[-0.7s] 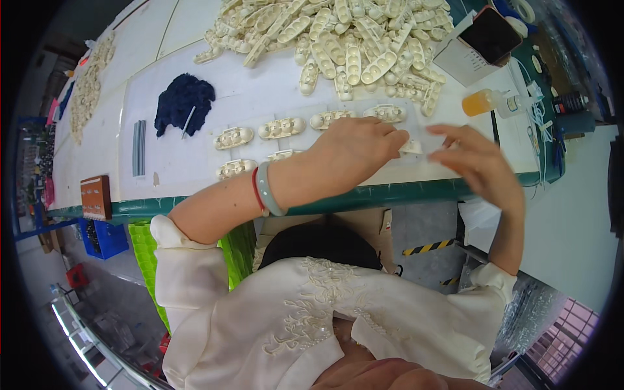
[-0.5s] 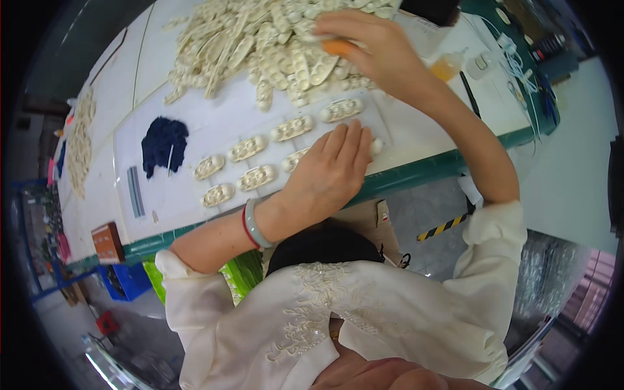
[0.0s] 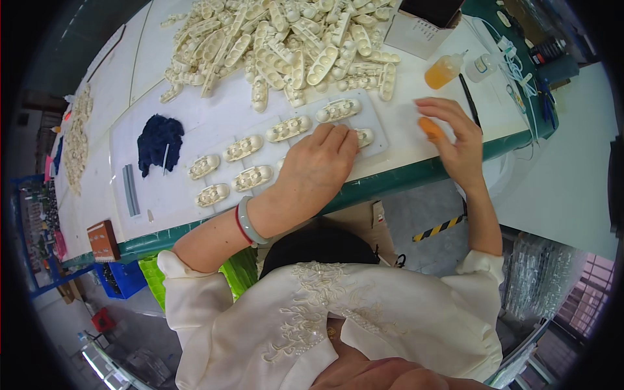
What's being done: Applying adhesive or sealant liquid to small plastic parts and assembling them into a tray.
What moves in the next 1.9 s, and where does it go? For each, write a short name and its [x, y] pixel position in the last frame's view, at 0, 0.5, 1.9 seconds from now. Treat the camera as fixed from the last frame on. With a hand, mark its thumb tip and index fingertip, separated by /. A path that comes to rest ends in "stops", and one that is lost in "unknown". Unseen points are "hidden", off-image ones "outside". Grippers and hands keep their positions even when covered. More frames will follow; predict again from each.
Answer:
small clear glue bottle with teal nozzle: [480, 67] [484, 65] [325, 64]
left hand: [347, 158]/[352, 136] [281, 124]/[267, 104] [216, 179]/[210, 160]
right hand: [427, 125]/[423, 104] [477, 72]/[486, 66] [351, 58]/[332, 44]

